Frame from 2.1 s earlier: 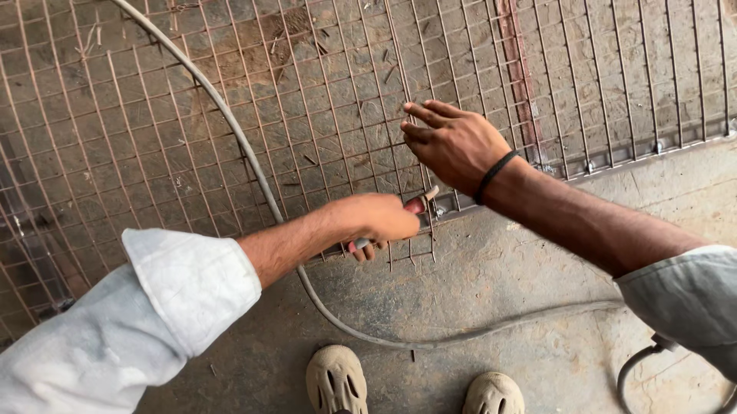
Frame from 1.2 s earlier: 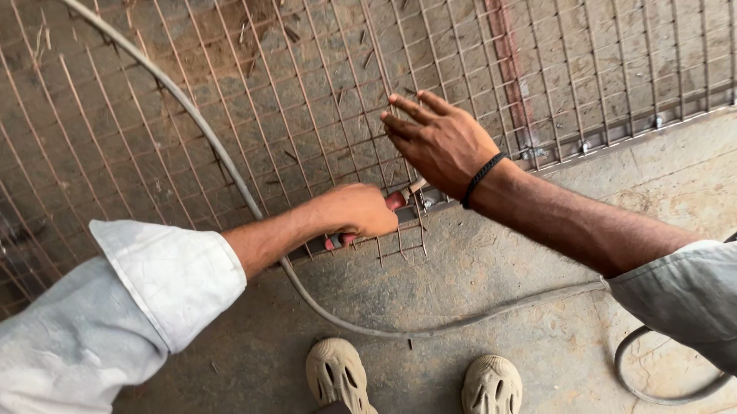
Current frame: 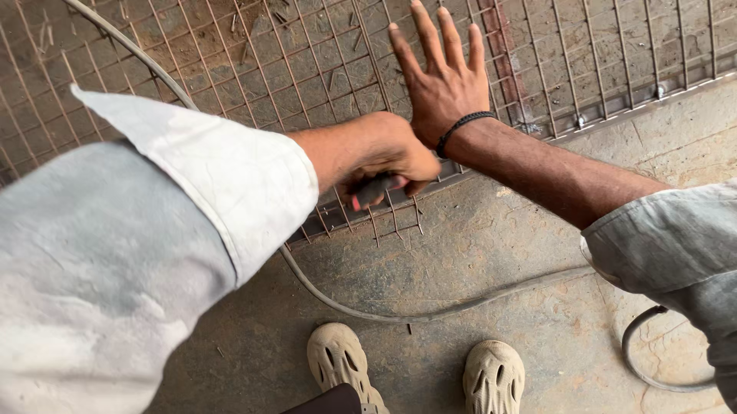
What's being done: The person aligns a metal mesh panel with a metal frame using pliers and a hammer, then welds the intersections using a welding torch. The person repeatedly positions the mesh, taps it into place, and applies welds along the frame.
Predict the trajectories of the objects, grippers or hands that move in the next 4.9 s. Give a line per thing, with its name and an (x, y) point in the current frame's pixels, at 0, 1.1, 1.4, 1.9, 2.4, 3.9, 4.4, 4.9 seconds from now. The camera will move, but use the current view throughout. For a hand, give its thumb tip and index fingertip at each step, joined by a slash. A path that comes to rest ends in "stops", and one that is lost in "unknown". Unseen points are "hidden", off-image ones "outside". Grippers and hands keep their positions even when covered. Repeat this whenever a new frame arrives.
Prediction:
red-handled pliers: (389, 184) (397, 192) (375, 221) (382, 221) (388, 195) (360, 274) stops
left hand: (407, 190)/(396, 186) (400, 208)/(380, 221) (395, 221)/(378, 230) (411, 208)/(402, 225) (389, 216)/(371, 202) (397, 193)/(385, 123) (403, 168)/(389, 136) (403, 170)/(390, 145)
right hand: (414, 92)/(386, 12) (392, 150)/(415, 134) (395, 151)/(410, 126) (409, 148)/(410, 113) (405, 140)/(410, 112) (405, 147)/(436, 104) (402, 142)/(426, 85) (411, 144)/(429, 89)

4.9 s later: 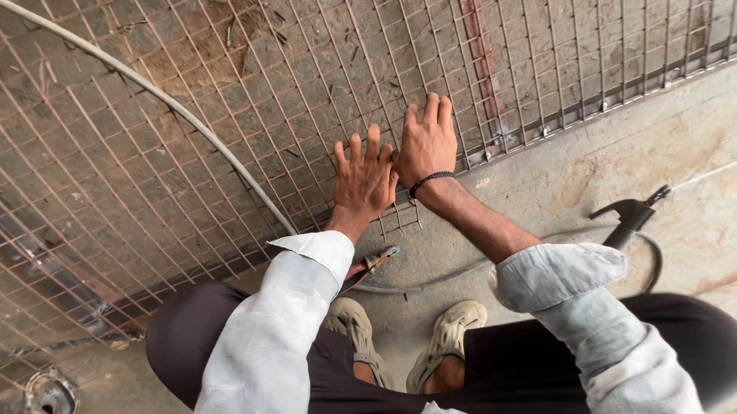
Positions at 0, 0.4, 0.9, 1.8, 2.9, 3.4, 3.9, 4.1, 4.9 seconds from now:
left hand: (396, 171)/(385, 151) (396, 170)/(386, 145) (402, 161)/(386, 146) (395, 159)/(379, 146) (399, 160)/(386, 145) (399, 160)/(384, 150) (401, 153)/(386, 135) (406, 150)/(391, 122) (393, 167)/(378, 127)
right hand: (403, 151)/(418, 104) (399, 149)/(413, 102) (408, 149)/(412, 103) (571, 171)/(557, 125) (407, 172)/(420, 148) (600, 129)/(616, 91) (398, 168)/(418, 132) (397, 159)/(415, 133) (407, 178)/(420, 144)

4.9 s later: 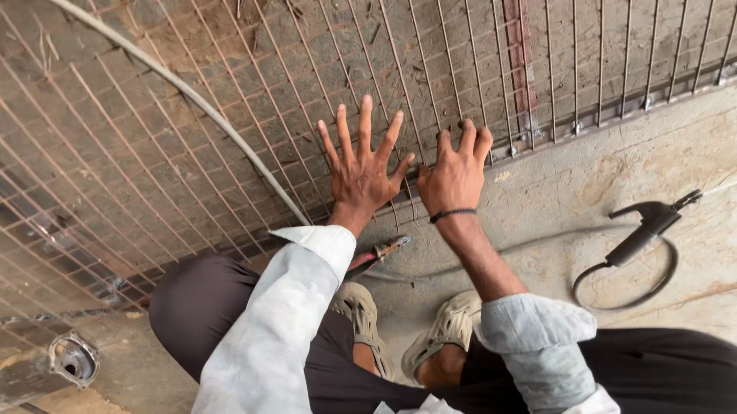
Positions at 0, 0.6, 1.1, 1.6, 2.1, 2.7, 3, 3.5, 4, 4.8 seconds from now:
black welding electrode holder with cable: (648, 229) (648, 229) (651, 230) (670, 232) (618, 344) (629, 340) (601, 331) (551, 397) (544, 403) (550, 410)
left hand: (415, 156)/(401, 113) (409, 157)/(400, 117) (398, 165)/(386, 124) (401, 156)/(391, 117) (400, 157)/(390, 117) (399, 155)/(391, 114) stops
right hand: (427, 168)/(443, 133) (497, 154)/(513, 127) (602, 245)/(644, 254) (655, 230)/(693, 229) (551, 323)/(649, 337) (551, 328)/(678, 331) (531, 325)/(647, 318) (507, 373)/(607, 369) (516, 375)/(605, 369) (519, 374)/(599, 374)

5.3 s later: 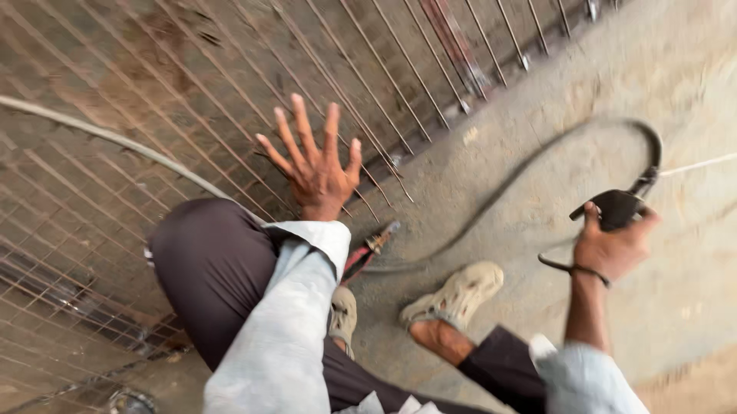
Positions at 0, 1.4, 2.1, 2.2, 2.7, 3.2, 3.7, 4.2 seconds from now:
red-handled pliers: (370, 248) (370, 248) (390, 279) (397, 264) (393, 207) (398, 184) (407, 175) (389, 177)
black welding electrode holder with cable: (618, 208) (544, 161) stops
right hand: (590, 206)/(640, 204) (380, 158)/(398, 112) (387, 266)/(379, 268) (397, 260)/(386, 253) (401, 212)/(392, 215) (403, 178)/(393, 184) (408, 147)/(420, 169) (389, 155)/(379, 169)

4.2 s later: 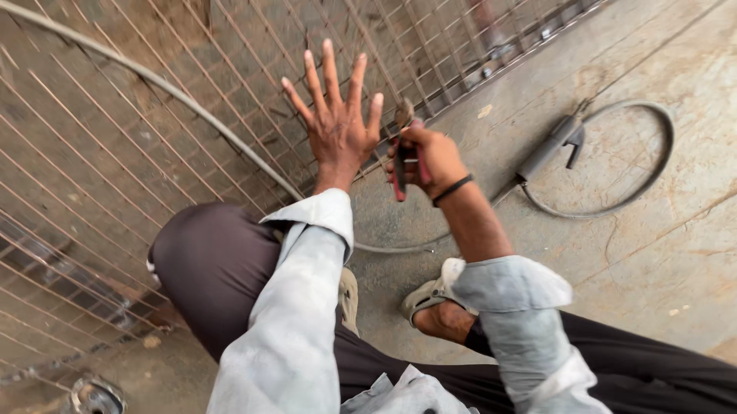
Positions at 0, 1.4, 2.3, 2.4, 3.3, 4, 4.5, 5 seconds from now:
red-handled pliers: (407, 144) (426, 115) (423, 117) (424, 119) (444, 158) (474, 121) stops
left hand: (376, 92)/(360, 53) (375, 101)/(364, 58) (380, 90)/(364, 37) (385, 109)/(372, 45) (355, 42)/outside (340, 46)/outside (345, 57)/(299, 7) (345, 61)/(300, 10)
right hand: (408, 121)/(396, 138) (425, 94)/(430, 113) (416, 96)/(417, 109) (415, 94)/(415, 109) (457, 159)/(431, 158) outside outside unknown

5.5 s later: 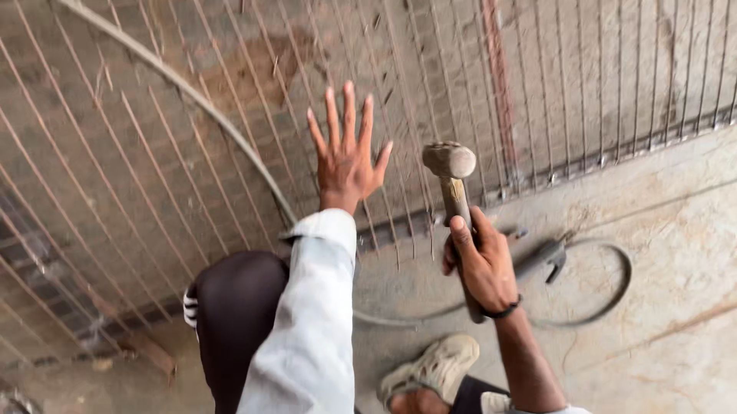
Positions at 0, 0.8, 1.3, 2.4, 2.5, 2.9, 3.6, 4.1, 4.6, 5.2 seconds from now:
hammer with wooden handle: (456, 204) (434, 242) (452, 243) (447, 271) (468, 281) (464, 279) (436, 284) (467, 259) (454, 214) (469, 192)
left hand: (390, 142)/(368, 96) (379, 150)/(361, 111) stops
right hand: (455, 217)/(452, 232) (434, 250)/(431, 266) (453, 260)/(443, 274) (447, 282)/(440, 303) (465, 293)/(450, 307) (466, 293)/(447, 307) (443, 290)/(434, 308) (460, 266)/(446, 274) (438, 216)/(432, 240) (468, 205)/(452, 223)

